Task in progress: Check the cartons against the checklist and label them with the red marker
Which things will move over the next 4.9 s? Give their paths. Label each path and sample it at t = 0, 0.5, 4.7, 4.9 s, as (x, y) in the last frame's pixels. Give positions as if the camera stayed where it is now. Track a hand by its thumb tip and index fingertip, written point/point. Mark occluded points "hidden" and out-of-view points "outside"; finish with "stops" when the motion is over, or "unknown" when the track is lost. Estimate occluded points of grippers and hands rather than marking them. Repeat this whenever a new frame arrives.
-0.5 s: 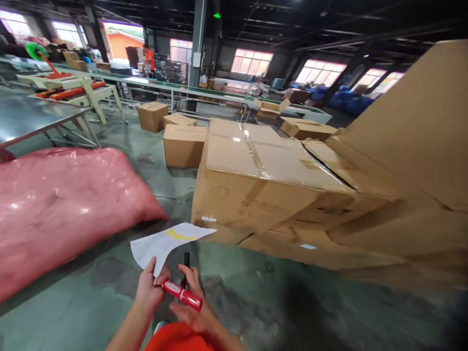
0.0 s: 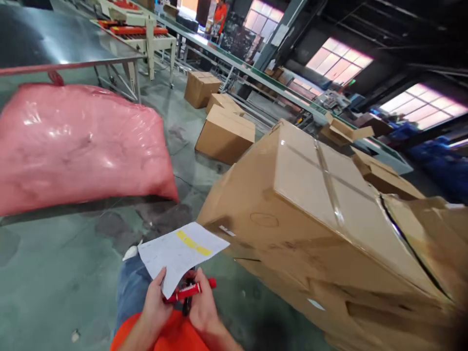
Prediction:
paper checklist with yellow column: (180, 252) hidden (136, 253) (166, 272)
red marker: (192, 290) (111, 221) hidden outside
black pen: (188, 300) (111, 217) (70, 223) (92, 249)
right hand: (199, 267)/(188, 274) (128, 206)/(115, 221) unknown

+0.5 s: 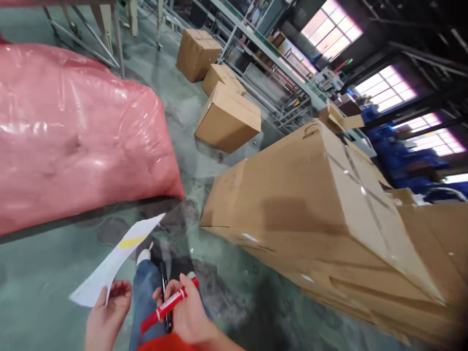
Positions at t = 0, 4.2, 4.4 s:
red marker: (170, 304) hidden outside
black pen: (166, 295) outside outside

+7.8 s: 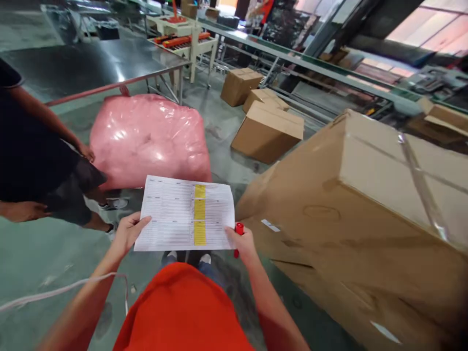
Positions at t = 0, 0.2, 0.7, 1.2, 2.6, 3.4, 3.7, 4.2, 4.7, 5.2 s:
paper checklist with yellow column: (186, 214) (203, 213) (204, 222) (203, 221) (198, 230) (194, 228) stops
red marker: (238, 237) (264, 245) (280, 270) (276, 267) (271, 286) (265, 273) (265, 275) stops
left hand: (155, 219)/(154, 219) (168, 211)/(167, 210) (166, 208)/(168, 205) (154, 212)/(157, 208) (160, 233)/(160, 227) (152, 233)/(153, 227) (151, 233)/(153, 227) (154, 236)/(154, 229) (155, 234)/(157, 227) (155, 236)/(158, 227)
right hand: (224, 228)/(227, 231) (246, 234)/(247, 238) (260, 251)/(257, 257) (254, 250)/(253, 256) (249, 265)/(247, 268) (243, 255)/(244, 260) (243, 256)/(243, 260) stops

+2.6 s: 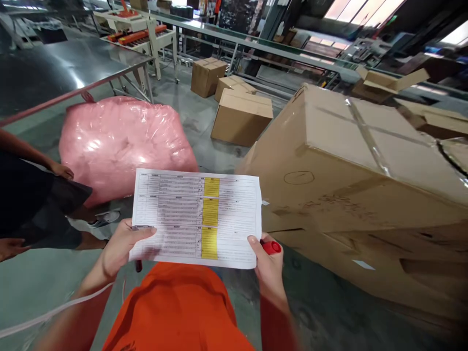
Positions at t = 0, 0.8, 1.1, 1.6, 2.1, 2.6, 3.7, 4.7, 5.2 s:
paper checklist with yellow column: (196, 217) (191, 216) (190, 218) (194, 219) (191, 219) (190, 219) (205, 234) (195, 234) (193, 234)
red marker: (271, 248) (263, 238) (263, 240) (265, 240) (264, 241) (266, 241) (292, 272) (286, 265) (284, 266)
left hand: (160, 229)/(159, 223) (151, 231)/(151, 225) (151, 231)/(152, 225) (154, 233)/(153, 226) (155, 231)/(155, 225) (155, 232)/(156, 224) (169, 215)/(167, 221) (165, 213)/(162, 210) (164, 210)/(162, 209)
right hand: (248, 236)/(248, 239) (242, 228)/(243, 233) (242, 230)/(243, 233) (243, 230)/(245, 234) (243, 231)/(245, 235) (245, 230)/(245, 234) (266, 254)/(264, 255) (261, 249)/(258, 254) (259, 250)/(256, 256)

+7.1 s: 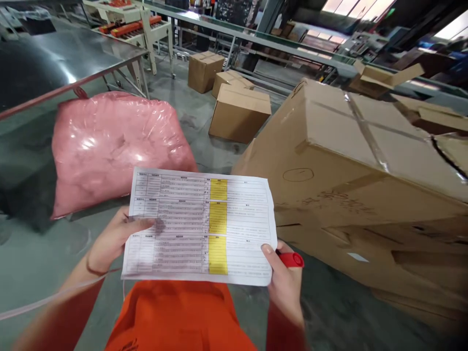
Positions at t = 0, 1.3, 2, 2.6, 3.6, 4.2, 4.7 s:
paper checklist with yellow column: (201, 226) (201, 241) (199, 236) (198, 235) (193, 237) (199, 238) (204, 238)
red marker: (290, 259) (303, 279) (300, 275) (297, 269) (295, 270) (298, 274) (300, 276)
left hand: (160, 218)/(161, 212) (166, 228)/(165, 222) (164, 228)/(162, 222) (164, 225)/(163, 219) (160, 229)/(160, 221) (157, 226)/(157, 226) (158, 228)/(159, 226)
right hand: (263, 243)/(264, 250) (276, 260)/(271, 264) (272, 256)/(270, 263) (270, 252)/(268, 259) (269, 252)/(268, 262) (270, 255)/(270, 263) (272, 256)/(272, 262)

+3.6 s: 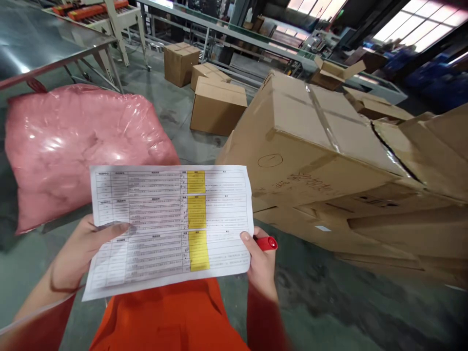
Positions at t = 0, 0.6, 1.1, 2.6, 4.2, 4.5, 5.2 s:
paper checklist with yellow column: (170, 227) (176, 227) (181, 226) (103, 202) (170, 171) (187, 178) (188, 184)
red marker: (265, 243) (266, 246) (268, 248) hidden (247, 168) (218, 188) (215, 200)
left hand: (133, 223)/(135, 216) (130, 220)/(131, 221) (131, 222)/(133, 221) (92, 218)/(75, 224) (160, 167)/(158, 173) (181, 173)/(180, 177) unknown

